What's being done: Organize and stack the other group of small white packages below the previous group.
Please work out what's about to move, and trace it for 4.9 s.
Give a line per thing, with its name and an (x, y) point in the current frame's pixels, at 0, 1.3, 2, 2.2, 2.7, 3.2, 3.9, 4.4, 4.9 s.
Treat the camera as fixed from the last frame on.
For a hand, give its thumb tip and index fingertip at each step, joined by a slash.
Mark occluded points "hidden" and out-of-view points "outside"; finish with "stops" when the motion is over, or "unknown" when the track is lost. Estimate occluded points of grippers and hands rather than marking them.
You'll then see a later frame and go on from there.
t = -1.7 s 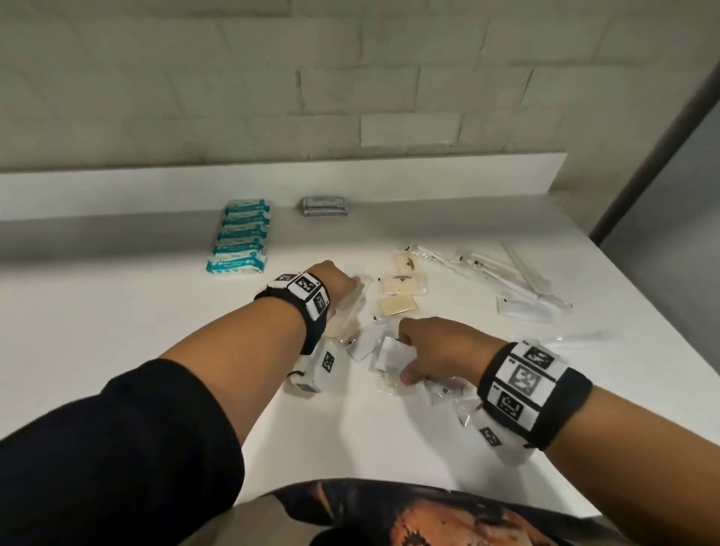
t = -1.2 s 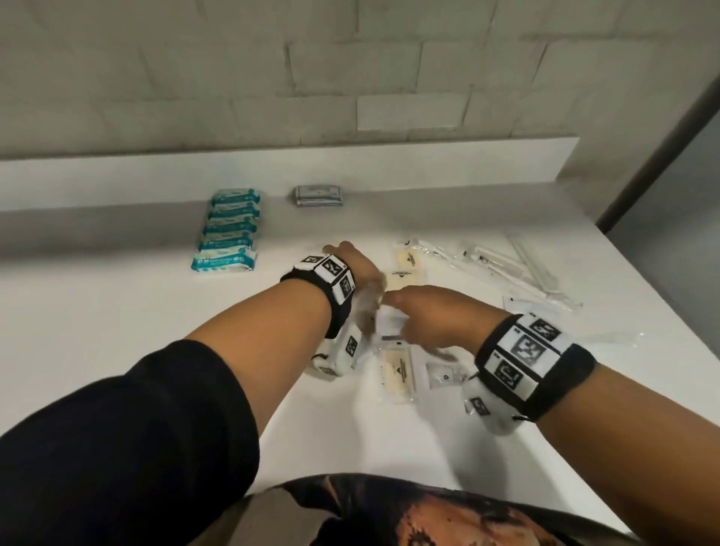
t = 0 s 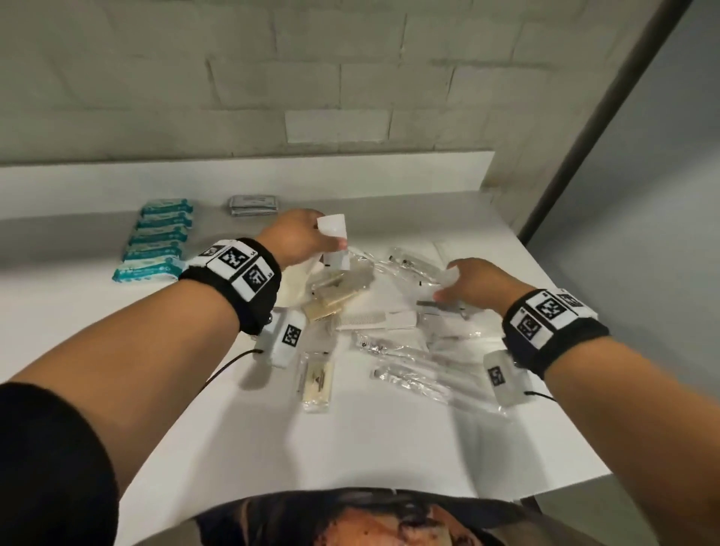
small white packets: (333, 234) (454, 246) (436, 239) (436, 237) (432, 238) (461, 233) (439, 231) (458, 229) (469, 220)
left hand: (347, 241)/(332, 236) (470, 246)/(476, 229) (454, 245)/(455, 230) (448, 234)/(448, 224) (436, 224)/(438, 223) (466, 237)/(466, 228) (448, 215)/(466, 224) (462, 220)/(462, 220) (445, 209)/(470, 230)
right hand: (437, 297)/(448, 290) (474, 200)/(466, 217) (486, 224)/(499, 216) (504, 220)/(492, 213) (497, 188)/(495, 199) (471, 228)/(461, 219) (486, 242)/(488, 223) (468, 225)/(463, 219) (483, 199)/(490, 186)

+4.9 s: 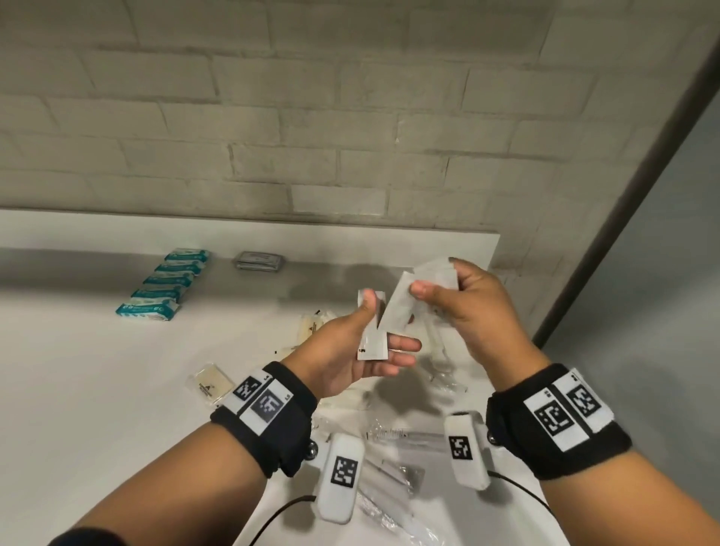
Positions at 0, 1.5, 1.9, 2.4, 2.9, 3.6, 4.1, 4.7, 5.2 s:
small white packets: (399, 306) (375, 334) (376, 347) (345, 316) (271, 332) (232, 324) (244, 293) (244, 295) (249, 282)
left hand: (378, 291)/(411, 315) (379, 307)/(401, 309) (393, 340)/(407, 336) (354, 276)/(365, 291) (269, 295)/(267, 284) (223, 329)/(227, 321) (237, 298)/(237, 296) (234, 305)/(232, 296) (242, 299)/(239, 287)
right hand: (411, 287)/(415, 275) (359, 332)/(396, 264) (371, 384)/(353, 268) (349, 343)/(374, 265) (275, 340)/(279, 335) (232, 339)/(242, 314) (244, 292)/(259, 299) (251, 306)/(255, 290) (254, 300)/(259, 284)

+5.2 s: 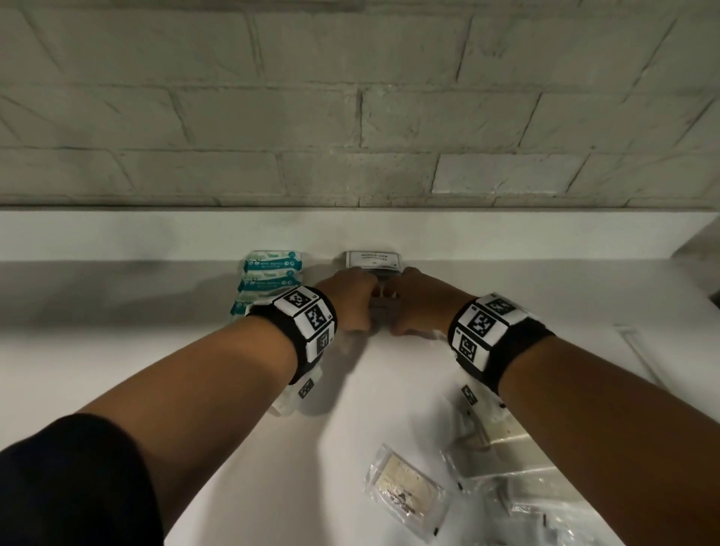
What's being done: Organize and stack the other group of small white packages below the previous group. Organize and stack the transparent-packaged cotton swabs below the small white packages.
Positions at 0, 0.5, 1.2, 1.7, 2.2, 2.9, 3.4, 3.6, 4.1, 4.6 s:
clear packets of cotton swabs: (495, 439) (495, 439) (495, 439) (487, 450) (504, 459) (461, 487) outside outside outside outside
left hand: (379, 329)/(372, 313) (377, 324)/(377, 312) (398, 359)/(401, 321) (408, 545)/(395, 512) (501, 481)/(483, 450) (485, 537)/(494, 497) outside outside outside outside
right hand: (395, 330)/(388, 302) (395, 327)/(392, 308) (475, 344)/(469, 346) (501, 483)/(487, 429) (526, 489)/(524, 444) (480, 386)/(495, 349) outside outside outside outside

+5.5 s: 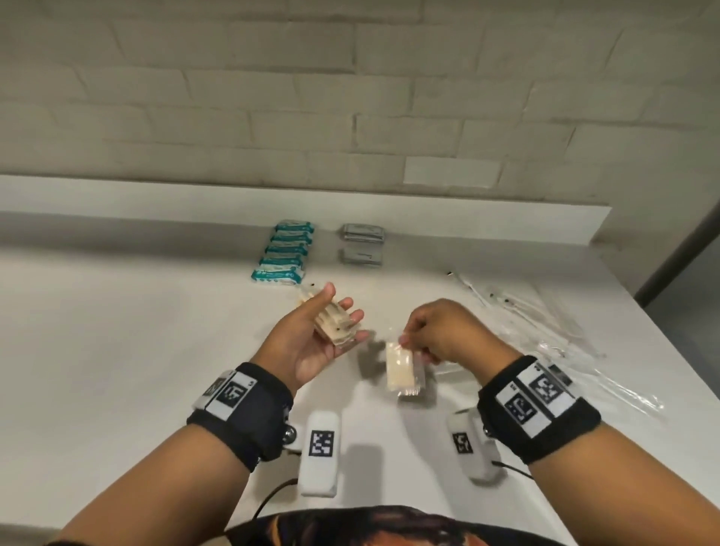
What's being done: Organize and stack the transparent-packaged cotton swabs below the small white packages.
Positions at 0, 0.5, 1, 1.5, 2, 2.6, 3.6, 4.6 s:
clear packets of cotton swabs: (332, 320) (316, 293) (335, 284) (337, 302) (302, 306) (317, 308) (302, 309) (295, 317)
left hand: (335, 287)/(341, 292) (324, 278)/(340, 283) (342, 288)/(336, 277) (346, 303)/(347, 294) (305, 308)/(303, 297) (320, 302)/(320, 289) (305, 312)/(308, 305) (276, 280)/(318, 306)
right hand: (399, 342)/(405, 344) (321, 294)/(330, 283) (365, 287)/(363, 289) (359, 293)/(361, 294) (342, 350)/(344, 341) (340, 311)/(331, 307) (331, 323)/(335, 322) (343, 333)/(346, 339)

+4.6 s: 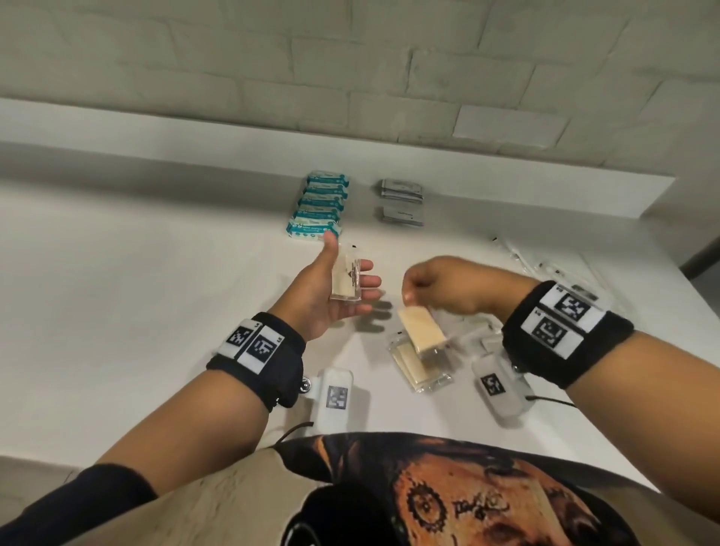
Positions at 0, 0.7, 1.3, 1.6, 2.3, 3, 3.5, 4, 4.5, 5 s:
clear packets of cotton swabs: (345, 275) (419, 360) (419, 360) (419, 360) (416, 368) (415, 335) (409, 331) (408, 257) (395, 240) (393, 242)
left hand: (332, 234)/(372, 265) (378, 269)/(374, 264) (395, 261)/(393, 254) (393, 274)/(392, 279) (402, 332)/(398, 352) (409, 357)/(406, 301) (404, 342)/(415, 305) (405, 269)/(412, 271) (389, 245)/(386, 248) (388, 243)/(370, 236)
right hand: (402, 296)/(407, 302) (397, 267)/(407, 266) (410, 264)/(414, 261) (437, 254)/(437, 255) (403, 375)/(426, 372) (425, 361)/(430, 317) (418, 346)/(418, 321) (404, 273)/(406, 270) (398, 243)/(404, 248) (394, 235)/(406, 242)

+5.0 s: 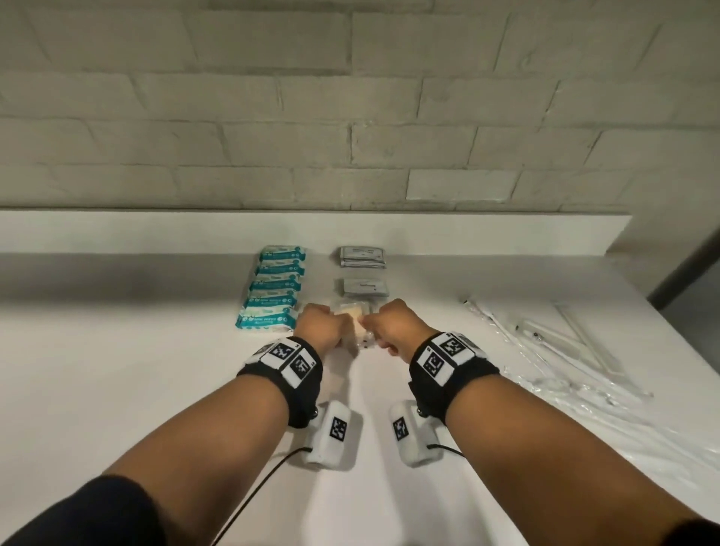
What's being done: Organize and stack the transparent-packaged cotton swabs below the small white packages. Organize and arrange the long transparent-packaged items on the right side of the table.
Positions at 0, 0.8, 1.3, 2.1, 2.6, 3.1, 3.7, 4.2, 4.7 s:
bunch of long clear-wrapped toothbrushes: (568, 371) (568, 371) (619, 414) (574, 360) (592, 350) (591, 334) (541, 304) (563, 292) (622, 304)
long clear-wrapped toothbrush: hidden (512, 418) (551, 393) (524, 345) (494, 366) (518, 337) (465, 329) (456, 320) (447, 310)
long clear-wrapped toothbrush: (492, 323) (492, 323) (492, 323) hidden hidden hidden (481, 334) (506, 353) (491, 327)
left hand: (351, 327)/(332, 316) (492, 404)/(490, 380) (499, 412)/(499, 394) (485, 357)/(483, 340) (467, 412)/(464, 407) (507, 381)/(497, 373) (460, 336)/(442, 333) (474, 334)/(474, 311) (455, 355)/(457, 348)
right hand: (356, 319)/(370, 323) (574, 447)/(540, 407) (569, 502)/(536, 468) (606, 380)/(598, 367) (610, 368)/(599, 360) (568, 349)/(557, 331) (492, 318)/(469, 307) (531, 291)/(532, 293) (515, 331)/(500, 316)

